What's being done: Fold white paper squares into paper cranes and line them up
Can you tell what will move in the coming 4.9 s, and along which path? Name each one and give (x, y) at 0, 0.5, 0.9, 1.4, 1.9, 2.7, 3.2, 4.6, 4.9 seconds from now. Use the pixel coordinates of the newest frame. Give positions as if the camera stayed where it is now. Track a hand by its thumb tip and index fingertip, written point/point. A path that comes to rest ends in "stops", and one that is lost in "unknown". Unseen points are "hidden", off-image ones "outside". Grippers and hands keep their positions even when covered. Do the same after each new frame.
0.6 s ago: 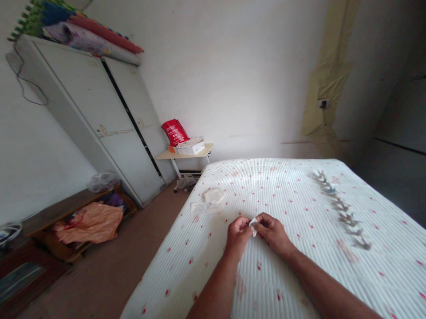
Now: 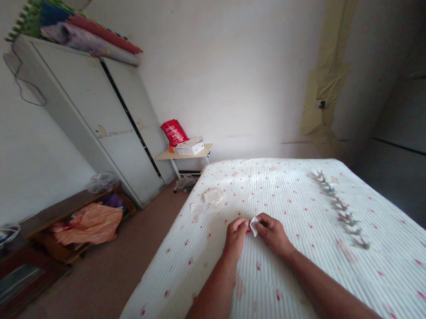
left hand: (250, 222)/(253, 227) (252, 224)/(251, 227) (252, 225)/(250, 227) (252, 226)/(251, 228) (251, 228)/(251, 230) (251, 228)/(250, 222) (254, 231)/(250, 216) (252, 239)/(258, 239) (251, 237)/(258, 237)
right hand: (254, 222)/(256, 228) (252, 222)/(255, 230) (253, 222)/(255, 229) (254, 222)/(256, 231) (254, 222)/(259, 232) (254, 221)/(257, 232) (253, 221)/(258, 230) (264, 227)/(262, 228) (262, 227)/(261, 227)

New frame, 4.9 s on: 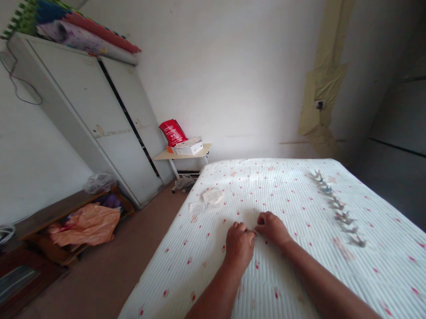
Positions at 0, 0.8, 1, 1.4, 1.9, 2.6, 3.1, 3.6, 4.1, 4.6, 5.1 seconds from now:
left hand: (250, 237)/(256, 237) (250, 237)/(254, 241) (250, 237)/(255, 239) (250, 237)/(255, 239) (249, 239)/(254, 241) (249, 249)/(254, 239) (251, 250)/(253, 245) (250, 249)/(253, 245) (250, 250)/(253, 245) (254, 238)/(256, 240) (256, 243)/(256, 245)

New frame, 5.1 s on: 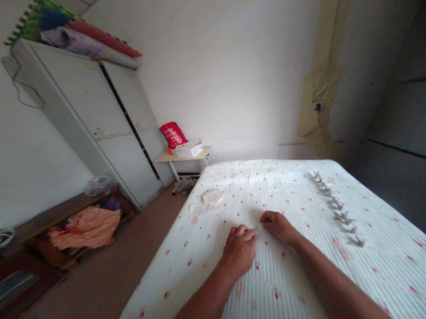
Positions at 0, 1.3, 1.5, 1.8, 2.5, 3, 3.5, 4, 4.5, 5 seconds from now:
partly folded white paper: (258, 229) (252, 228) (253, 228) (254, 226) (249, 227) stops
left hand: (255, 244)/(256, 246) (245, 229)/(248, 219) (248, 229)/(250, 219) (254, 232)/(252, 218) (247, 228)/(249, 220) (247, 229)/(250, 224) (249, 230)/(248, 228) (248, 230)/(250, 224) (245, 229)/(248, 221) (247, 229)/(247, 219)
right hand: (266, 225)/(261, 225) (260, 233)/(253, 225) (256, 228)/(255, 224) (256, 225)/(253, 220) (257, 232)/(253, 228) (254, 231)/(256, 233) (254, 232)/(255, 233) (256, 230)/(255, 231) (256, 231)/(253, 229) (253, 234)/(252, 227)

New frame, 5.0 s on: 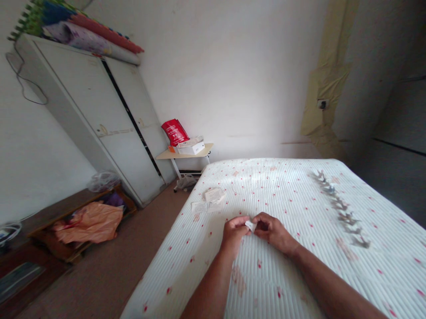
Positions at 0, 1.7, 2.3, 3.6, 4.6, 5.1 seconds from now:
right hand: (256, 233)/(255, 226) (258, 229)/(251, 226) (257, 228)/(253, 229) (256, 223)/(254, 226) (255, 224)/(252, 226) (256, 218)/(255, 226)

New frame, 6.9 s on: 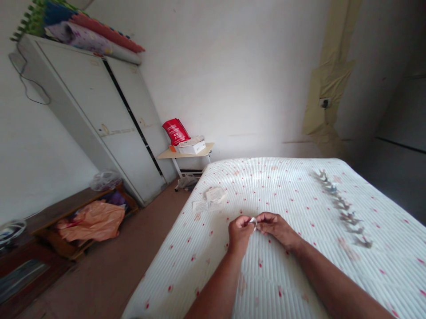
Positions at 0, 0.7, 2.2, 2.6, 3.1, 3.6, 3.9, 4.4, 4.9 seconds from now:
right hand: (256, 226)/(256, 225) (254, 223)/(259, 227) (258, 219)/(257, 226) (258, 220)/(257, 222) (256, 219)/(258, 224) stops

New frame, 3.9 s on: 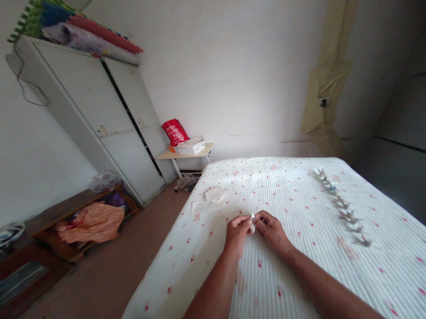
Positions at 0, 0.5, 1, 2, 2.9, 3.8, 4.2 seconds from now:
partly folded white paper: (252, 222) (251, 223) (253, 221) (254, 225) (254, 225) (258, 229) (256, 229)
left hand: (252, 220)/(253, 219) (252, 220)/(252, 221) (253, 223)/(254, 219) (252, 225)/(252, 216) (254, 226)/(252, 214) (255, 231)/(258, 214) (253, 232)/(251, 225)
right hand: (252, 217)/(256, 225) (251, 221)/(254, 227) (254, 220)/(255, 224) (257, 221)/(257, 224) (256, 222)/(257, 224) (265, 225)/(263, 229) (264, 226)/(262, 228)

